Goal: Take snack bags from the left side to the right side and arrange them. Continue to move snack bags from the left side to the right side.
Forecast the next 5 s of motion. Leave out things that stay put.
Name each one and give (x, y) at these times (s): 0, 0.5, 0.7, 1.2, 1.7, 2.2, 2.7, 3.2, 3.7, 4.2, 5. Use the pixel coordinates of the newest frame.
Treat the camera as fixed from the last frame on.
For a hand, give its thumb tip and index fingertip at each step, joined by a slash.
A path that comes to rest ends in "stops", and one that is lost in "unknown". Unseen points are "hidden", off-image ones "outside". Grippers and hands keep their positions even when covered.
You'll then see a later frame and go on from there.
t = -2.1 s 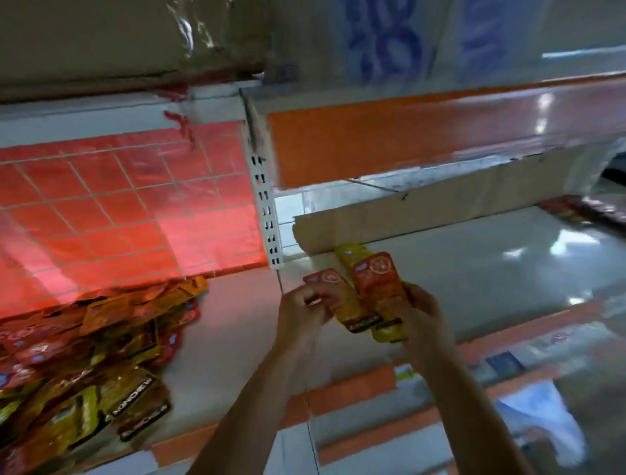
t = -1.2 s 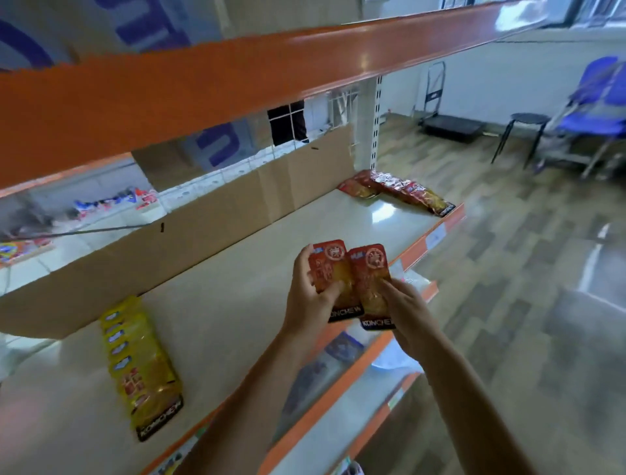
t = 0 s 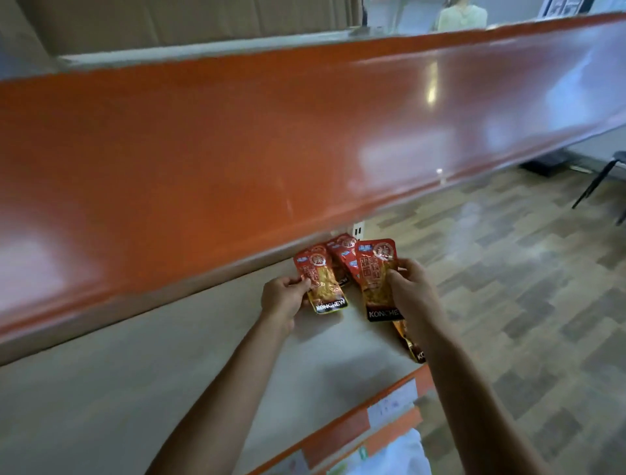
red snack bag: (321, 279) (330, 277) (332, 278) (337, 276) hidden hidden hidden hidden hidden hidden hidden
red snack bag: (379, 279) (395, 279) (394, 279) (374, 272) (338, 280) (346, 284) (342, 286) (329, 298) hidden hidden hidden
left hand: (310, 282)/(309, 282) (319, 277)/(315, 275) (320, 274)/(313, 274) (332, 259)/(334, 268) (324, 283)/(312, 282) (333, 285)/(313, 281) (321, 283)/(305, 281) (194, 374)/(178, 359) outside outside outside
right hand: (387, 271)/(381, 262) (396, 272)/(389, 265) (393, 270)/(388, 266) (378, 264)/(369, 255) (359, 268)/(352, 258) (363, 274)/(358, 265) (348, 281)/(344, 266) (215, 370)/(203, 343) outside outside outside

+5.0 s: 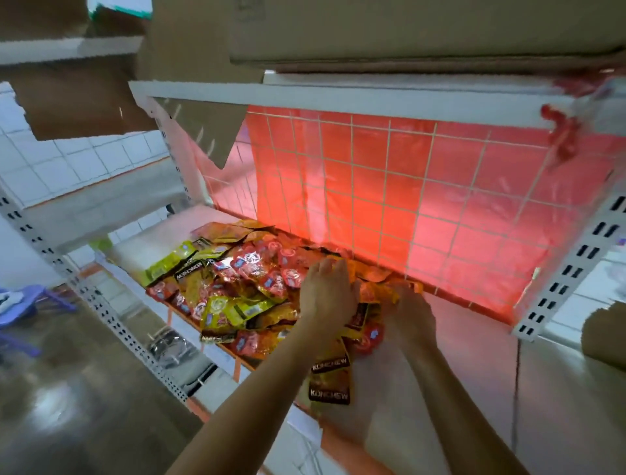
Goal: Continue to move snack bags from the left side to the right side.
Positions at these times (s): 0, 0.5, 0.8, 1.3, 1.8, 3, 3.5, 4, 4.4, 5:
yellow snack bag: hidden hidden hidden (395, 291) (470, 361) outside outside outside stops
yellow snack bag: hidden hidden hidden (429, 331) (535, 414) outside outside outside outside outside
left hand: (357, 276)/(342, 263) (350, 302)/(345, 281) (347, 300)/(363, 288) (392, 288)/(375, 297) (477, 360)/(475, 353) outside outside outside outside outside/(623, 393)
right hand: (385, 293)/(388, 287) (356, 284)/(384, 288) (388, 306)/(413, 300) (436, 342)/(438, 337) (545, 407)/(533, 404) outside outside outside outside outside

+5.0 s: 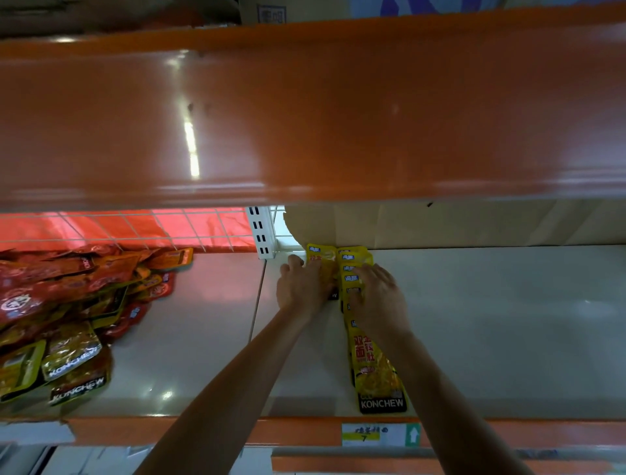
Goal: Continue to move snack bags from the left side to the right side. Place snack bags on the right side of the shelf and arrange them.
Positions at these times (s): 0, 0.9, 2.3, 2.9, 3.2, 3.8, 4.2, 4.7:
red snack bag: hidden hidden (148, 281) (183, 269) (284, 274) outside outside outside
red snack bag: hidden hidden (188, 306) (232, 306) (332, 301) outside outside outside
left hand: (332, 282)/(320, 266) (184, 285)/(167, 270) (139, 288)/(142, 281) (178, 280)/(165, 284) (268, 260)/(267, 263) outside outside outside
right hand: (354, 290)/(354, 270) (196, 294)/(198, 268) (184, 314)/(205, 290) (248, 301)/(252, 292) (338, 307)/(329, 294) outside outside outside

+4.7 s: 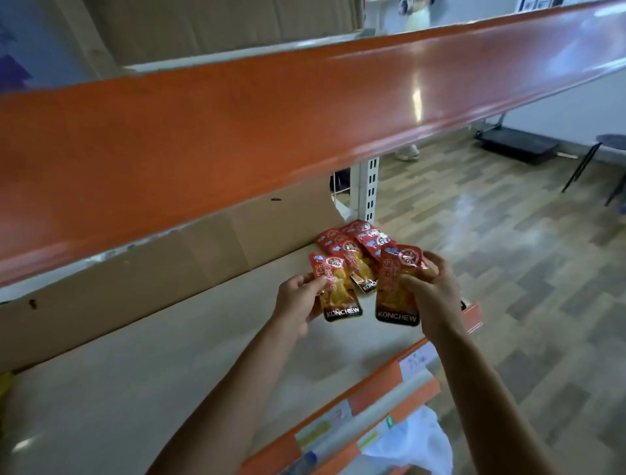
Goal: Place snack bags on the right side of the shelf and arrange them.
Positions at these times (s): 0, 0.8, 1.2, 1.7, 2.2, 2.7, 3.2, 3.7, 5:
red snack bag: (336, 286) (365, 275) (364, 276) hidden hidden hidden hidden hidden hidden
red snack bag: (399, 284) (400, 251) (391, 257) (380, 267) (374, 286) (378, 286) (378, 286) (375, 287) hidden
left hand: (326, 278)/(324, 277) (351, 271)/(349, 273) (353, 270)/(346, 276) (371, 262)/(363, 261) (362, 280)/(350, 282) (370, 281)/(346, 276) (337, 235)/(341, 244) (339, 232)/(344, 242) outside
right hand: (401, 281)/(416, 252) (400, 241)/(395, 226) (392, 247)/(389, 231) (383, 254)/(377, 237) (389, 264)/(381, 254) (388, 270)/(382, 261) (388, 265)/(381, 258) (384, 267)/(375, 255) outside

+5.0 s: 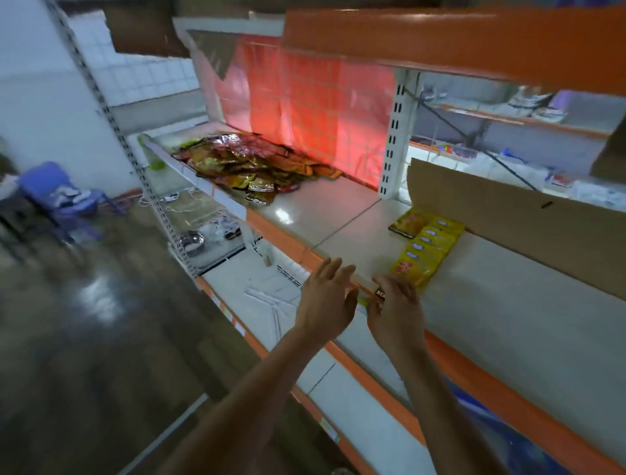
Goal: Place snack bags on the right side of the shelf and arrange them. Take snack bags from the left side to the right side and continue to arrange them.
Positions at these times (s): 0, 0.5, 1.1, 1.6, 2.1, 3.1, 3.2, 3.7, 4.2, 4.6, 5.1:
yellow snack bag: hidden hidden hidden (266, 188) (286, 198) (391, 229) (398, 233) (402, 227) (407, 231) (408, 233) (406, 229)
red snack bag: hidden hidden hidden (241, 178) (260, 164) (402, 235) (412, 241) (435, 249) (435, 251) (432, 250) (423, 250)
left hand: (352, 290)/(349, 268) (275, 210)/(274, 195) (239, 186)/(244, 174) (236, 178)/(246, 176) (255, 164)/(264, 166) (392, 222)/(397, 227) (397, 241)/(404, 235) (395, 218)/(400, 215) (401, 221)/(403, 219) (404, 225)/(402, 225) (421, 226)/(437, 216)
right hand: (374, 305)/(374, 285) (286, 215)/(287, 198) (253, 183)/(264, 177) (248, 192)/(272, 184) (271, 202)/(289, 201) (413, 240)/(411, 245) (425, 244)/(421, 252) (449, 252)/(443, 258) (451, 255)/(442, 255) (450, 254)/(443, 250) (425, 271)/(434, 246)

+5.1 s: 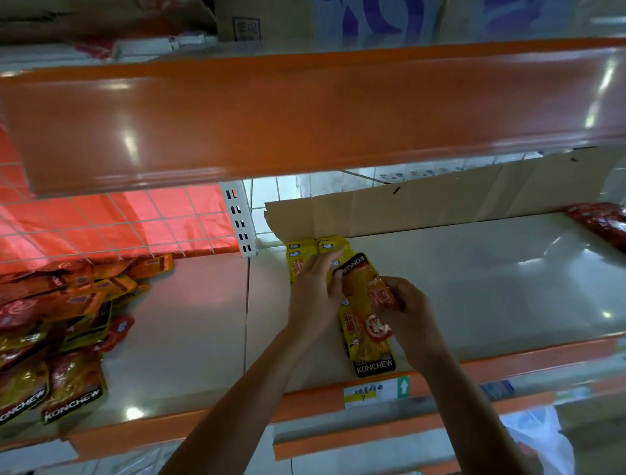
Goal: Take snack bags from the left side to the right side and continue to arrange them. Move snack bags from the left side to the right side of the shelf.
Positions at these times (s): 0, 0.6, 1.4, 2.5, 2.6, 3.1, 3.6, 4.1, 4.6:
red snack bag: (368, 297) (501, 300) outside outside outside outside outside hidden hidden
left hand: (336, 271)/(340, 251) (459, 305)/(474, 273) outside outside outside outside outside (527, 337)/(515, 313) (341, 424)/(311, 403)
right hand: (377, 312)/(371, 285) (496, 302)/(497, 277) outside outside outside outside outside (529, 342)/(507, 315) (358, 425)/(337, 400)

